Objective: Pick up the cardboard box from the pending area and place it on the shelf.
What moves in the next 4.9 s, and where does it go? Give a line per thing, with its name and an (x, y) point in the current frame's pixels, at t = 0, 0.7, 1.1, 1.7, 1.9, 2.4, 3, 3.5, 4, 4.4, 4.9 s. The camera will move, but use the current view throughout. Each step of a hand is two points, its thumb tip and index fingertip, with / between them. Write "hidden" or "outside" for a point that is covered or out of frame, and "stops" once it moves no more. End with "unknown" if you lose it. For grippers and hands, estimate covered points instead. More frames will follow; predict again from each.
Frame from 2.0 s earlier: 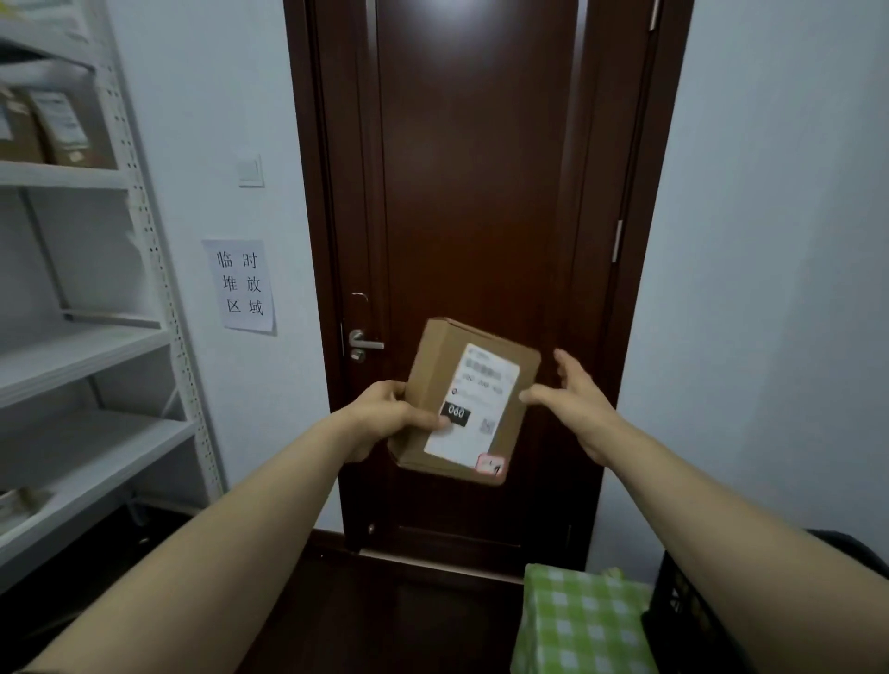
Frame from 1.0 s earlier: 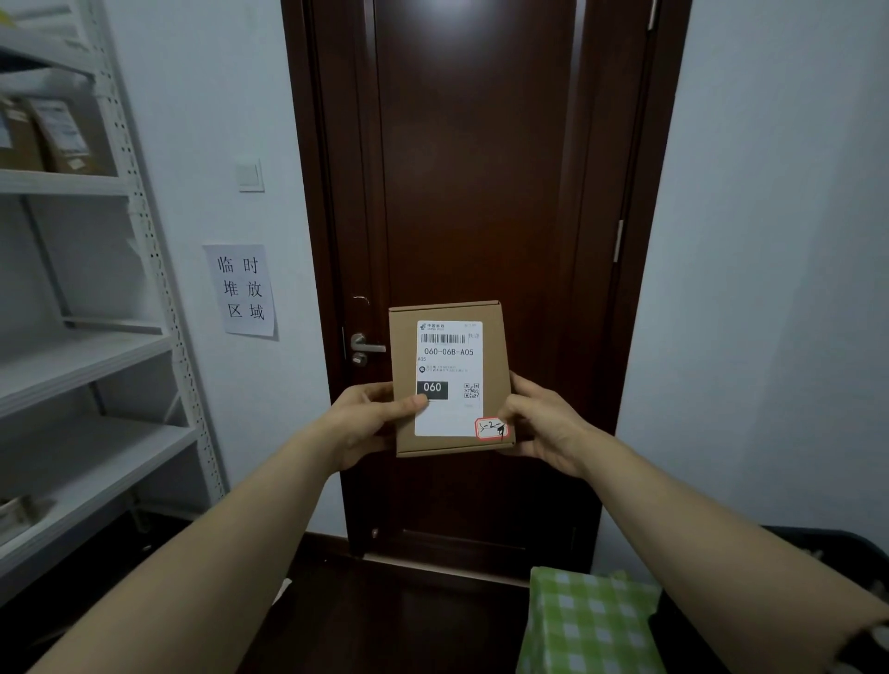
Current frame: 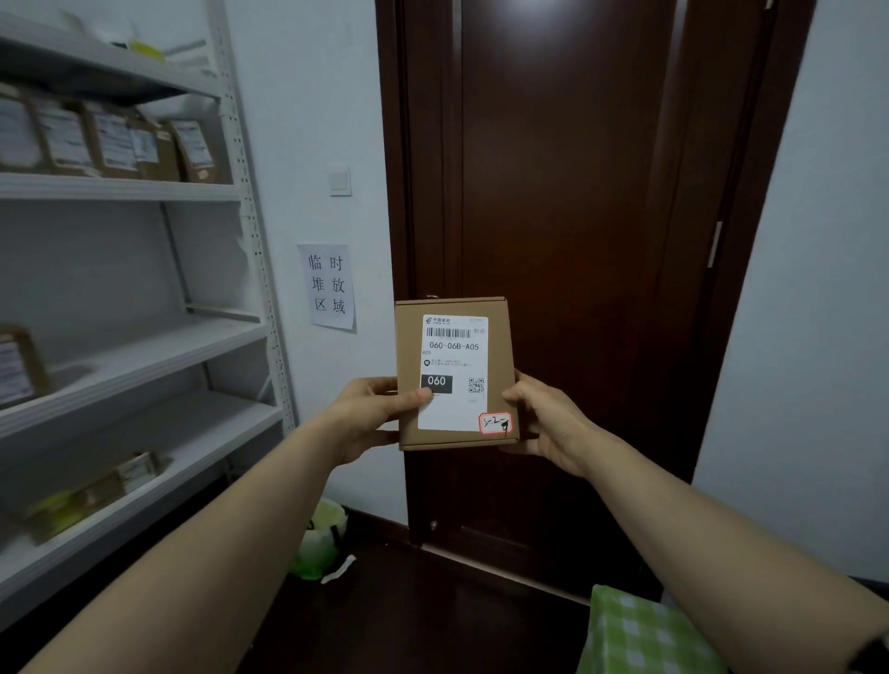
flat cardboard box with 060 label: (456, 372) (393, 381) (358, 381) (218, 363) (200, 374) (240, 350) (219, 320) (198, 311) stops
left hand: (428, 396)/(424, 389) (365, 407)/(365, 401) (331, 409)/(330, 400) (188, 395)/(189, 374) (171, 409)/(166, 383) (223, 381)/(209, 354) (208, 337)/(203, 336) (195, 330)/(183, 327) (192, 337)/(185, 337) (194, 339)/(185, 340) (214, 340)/(204, 336)
right hand: (502, 396)/(489, 369) (439, 401)/(425, 382) (408, 400)/(394, 381) (249, 384)/(257, 360) (230, 394)/(234, 365) (267, 373)/(259, 355) (240, 344)/(235, 332) (225, 333)/(214, 320) (227, 335)/(210, 325) (228, 331)/(217, 321) (257, 339)/(257, 334)

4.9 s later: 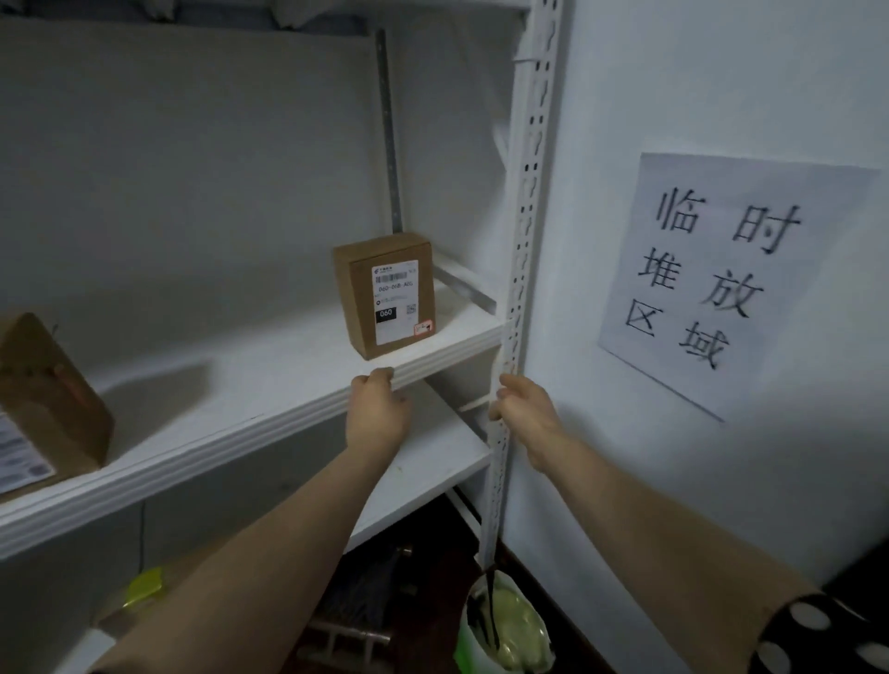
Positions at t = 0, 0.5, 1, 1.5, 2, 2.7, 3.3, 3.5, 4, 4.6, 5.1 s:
left hand: (403, 397)/(390, 372) outside unknown
right hand: (495, 419)/(497, 387) outside unknown

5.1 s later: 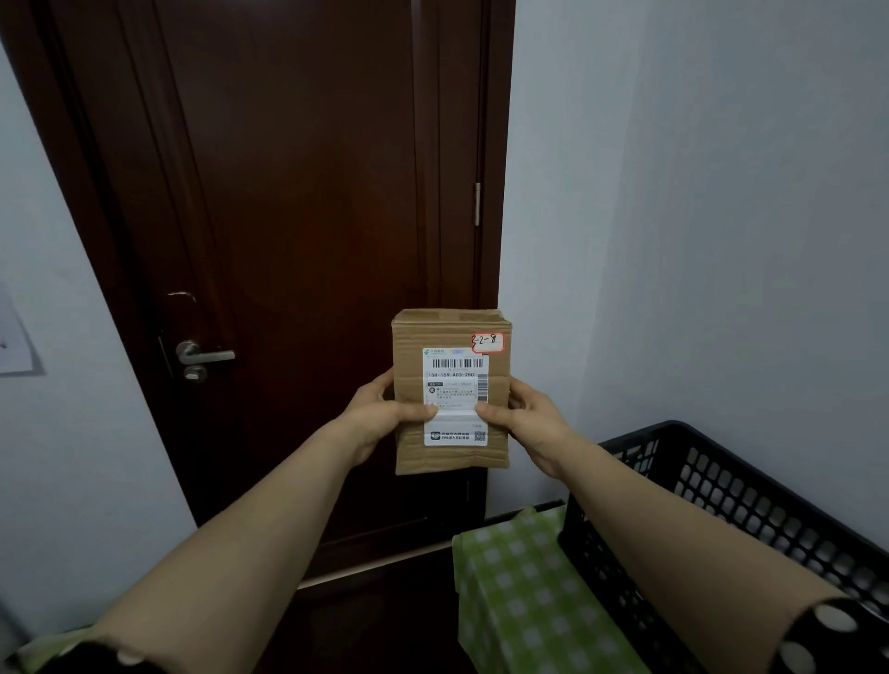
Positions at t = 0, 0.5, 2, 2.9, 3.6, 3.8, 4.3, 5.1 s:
thick creased cardboard box with white label: (451, 392) (436, 396) outside outside outside outside outside outside
left hand: (439, 417)/(415, 374) (420, 423)/(398, 378) outside outside outside outside outside outside
right hand: (473, 410)/(477, 378) (457, 415)/(460, 384) outside outside outside outside outside outside

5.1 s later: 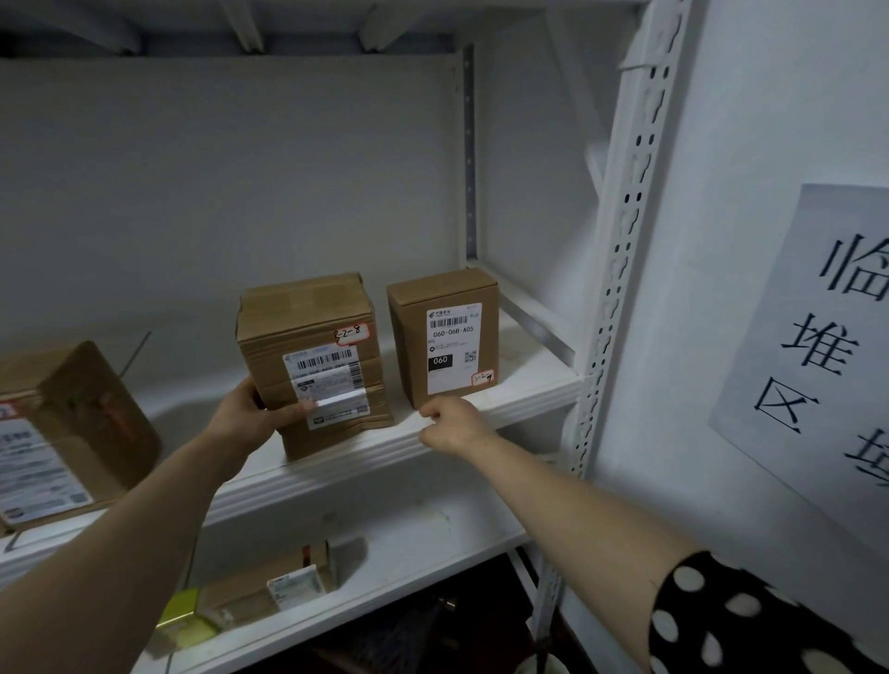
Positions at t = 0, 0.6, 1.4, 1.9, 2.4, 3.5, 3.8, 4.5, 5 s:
flat cardboard box with 060 label: (446, 338) (446, 338) (448, 339) (502, 369) (269, 461) (179, 411) (177, 413) (117, 441) hidden
thick creased cardboard box with white label: (315, 366) (317, 366) (321, 366) (343, 357) (359, 348) stops
left hand: (314, 408)/(299, 379) (315, 408)/(298, 377) (314, 407)/(295, 373) (336, 395)/(314, 362) (162, 438)/(187, 436) (121, 488)/(145, 439) (116, 492)/(152, 470) (335, 512)/(355, 502) outside
right hand: (426, 434)/(421, 410) (429, 434)/(422, 411) (451, 330)/(432, 253) (496, 361)/(470, 319) (250, 443)/(227, 394) (168, 408)/(146, 333) (168, 408)/(151, 347) (341, 398)/(333, 341) outside

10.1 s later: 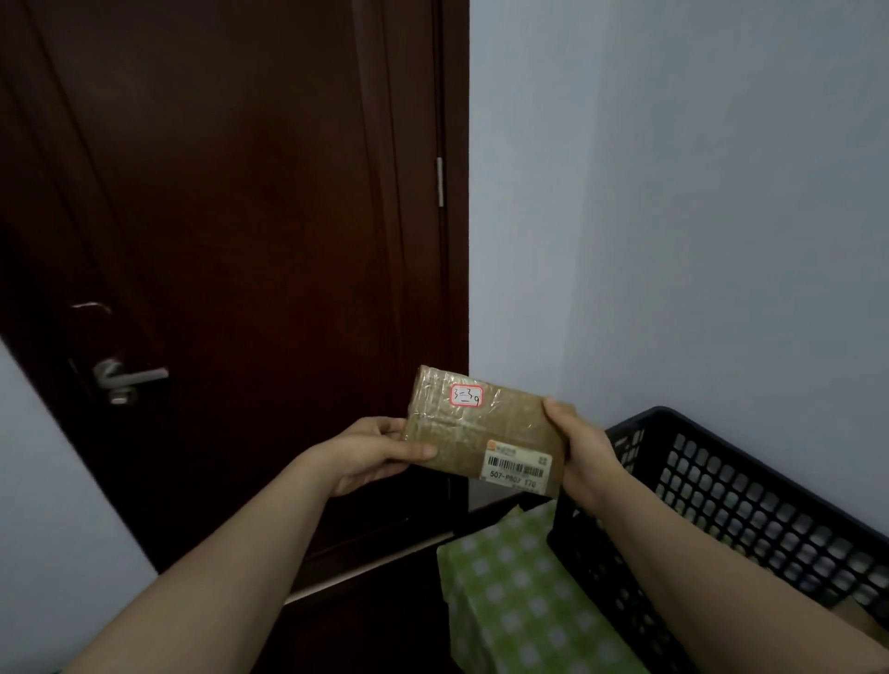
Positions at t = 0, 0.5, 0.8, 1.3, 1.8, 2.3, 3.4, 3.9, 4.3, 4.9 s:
small tape-wrapped cardboard box: (485, 432) (352, 516) outside hidden hidden outside outside outside outside outside
left hand: (433, 461)/(430, 435) (310, 547)/(292, 538) outside unknown
right hand: (538, 405)/(528, 411) (399, 452)/(407, 448) (244, 645)/(249, 626) outside unknown

